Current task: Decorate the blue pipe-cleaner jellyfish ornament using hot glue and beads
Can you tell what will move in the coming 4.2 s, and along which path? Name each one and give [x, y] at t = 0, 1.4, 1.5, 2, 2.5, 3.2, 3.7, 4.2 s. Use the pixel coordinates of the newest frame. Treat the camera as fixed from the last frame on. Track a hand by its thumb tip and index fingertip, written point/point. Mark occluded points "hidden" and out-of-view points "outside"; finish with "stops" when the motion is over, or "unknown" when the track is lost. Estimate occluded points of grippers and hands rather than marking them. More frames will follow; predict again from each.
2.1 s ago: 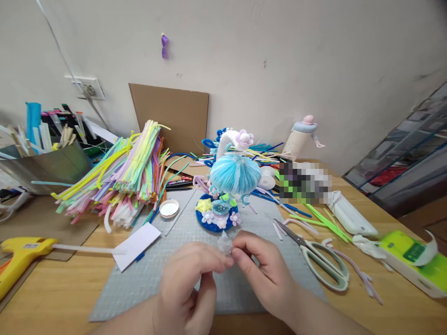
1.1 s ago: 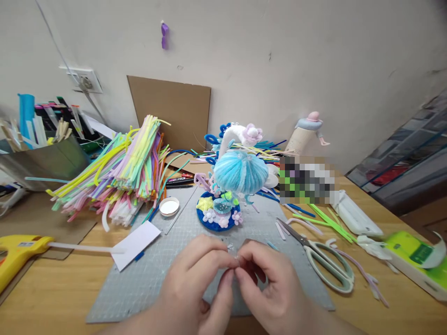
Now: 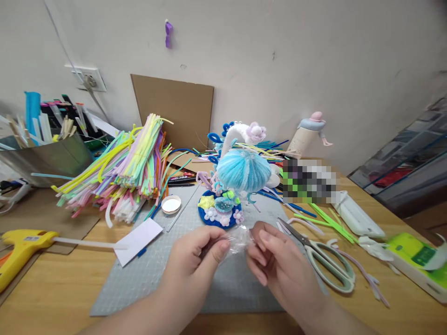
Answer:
clear plastic bag of white beads: [238, 242] [239, 245] [239, 245] [238, 242] [232, 251] [233, 254] [219, 276] [229, 248]
left hand: [229, 241]/[230, 245] [234, 242]/[233, 258] [235, 243]/[233, 261] [229, 245]/[226, 255] [225, 248]/[220, 259] [245, 266]/[236, 238] [242, 249]/[229, 240] [234, 251]/[233, 241]
right hand: [259, 228]/[263, 251] [243, 245]/[258, 249] [243, 245]/[256, 248] [244, 244]/[245, 240] [239, 253]/[246, 259] [249, 247]/[243, 252] [250, 242]/[246, 243] [240, 245]/[250, 253]

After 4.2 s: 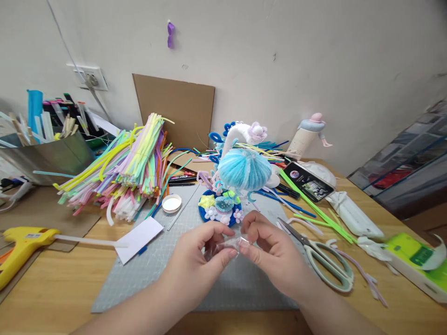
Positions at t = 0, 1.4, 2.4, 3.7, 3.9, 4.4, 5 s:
clear plastic bag of white beads: [229, 247] [238, 248] [240, 231] [236, 253] [231, 254] [232, 282] [241, 264]
left hand: [234, 249]/[233, 239] [229, 249]/[241, 248] [236, 246]/[238, 248] [240, 260]/[245, 255] [241, 262]/[243, 262] [243, 263]/[231, 266] [244, 262]/[236, 265]
right hand: [241, 244]/[250, 251] [240, 243]/[246, 259] [250, 236]/[246, 248] [245, 245]/[241, 253] [238, 249]/[239, 261] [244, 243]/[247, 256] [236, 230]/[245, 243]

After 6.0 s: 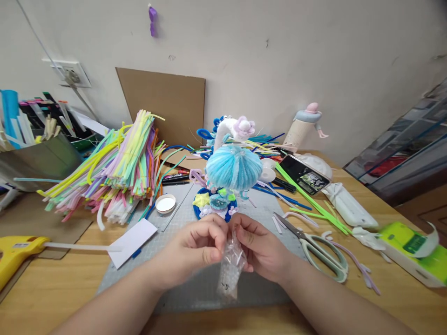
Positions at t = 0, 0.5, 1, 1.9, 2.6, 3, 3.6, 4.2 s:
clear plastic bag of white beads: [230, 269] [225, 249] [239, 265] [244, 261] [233, 250] [237, 249] [231, 253] [228, 249]
left hand: [226, 254]/[222, 257] [215, 220]/[210, 222] [221, 240]/[228, 248] [225, 242]/[227, 250] [221, 237]/[223, 244] [226, 244]/[229, 236] [224, 252]/[228, 265] [209, 256]/[220, 272]
right hand: [236, 226]/[235, 238] [230, 223]/[214, 237] [223, 225]/[223, 243] [222, 226]/[221, 236] [221, 229]/[217, 240] [223, 225]/[221, 238] [221, 237]/[211, 238] [220, 243]/[213, 229]

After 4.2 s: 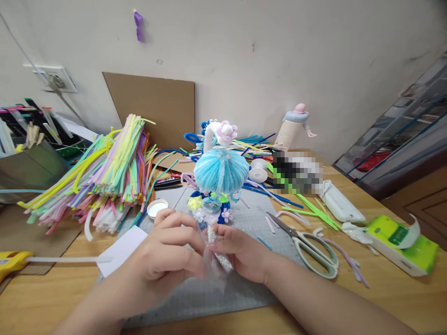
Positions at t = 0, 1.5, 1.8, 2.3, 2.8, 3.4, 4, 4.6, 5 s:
clear plastic bag of white beads: [219, 253] [178, 325] outside [182, 295] [200, 292] [245, 248] [247, 220] stops
left hand: [199, 262]/[209, 278] [153, 321]/outside [143, 317]/[142, 322] [162, 286]/[171, 277] [196, 331]/[194, 292] [230, 260]/[243, 242] [239, 240]/[243, 226] [238, 246]/[241, 228] [227, 260]/[232, 252]
right hand: [211, 248]/[205, 233] [183, 311]/[163, 317] [169, 300]/[164, 280] [198, 283]/[188, 285] [214, 283]/[206, 280] [258, 244]/[252, 244] [256, 217]/[252, 218] [288, 230]/[284, 228] [254, 287]/[250, 289]

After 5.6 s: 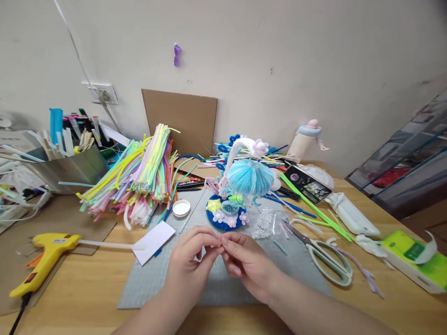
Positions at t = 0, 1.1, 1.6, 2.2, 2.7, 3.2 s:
yellow hot glue gun: [52, 248] [39, 262] [217, 255] [310, 267] [278, 245] [270, 242]
small white bead: hidden hidden hidden [228, 255] [223, 236] [221, 240]
left hand: [219, 248]/[222, 250] [48, 287]/[49, 291] [210, 306]/[224, 299] [229, 255]/[232, 255] [224, 236]/[225, 236] [223, 240]/[224, 236]
right hand: [222, 238]/[219, 249] [204, 275]/[206, 278] [204, 278]/[189, 256] [305, 286]/[273, 270] [261, 259]/[256, 256] [255, 254]/[254, 254]

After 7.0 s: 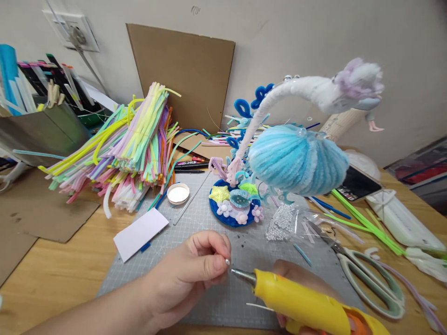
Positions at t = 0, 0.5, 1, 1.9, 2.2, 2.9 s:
yellow hot glue gun: hidden hidden [289, 297] [246, 291] [254, 295] [257, 299]
small white bead: [228, 262] [227, 260] [204, 229] hidden hidden hidden
left hand: [227, 263]/[224, 260] [228, 260]/[224, 260] [204, 226]/[200, 227] [232, 210]/[230, 210] [236, 197]/[237, 199] [235, 196]/[231, 199]

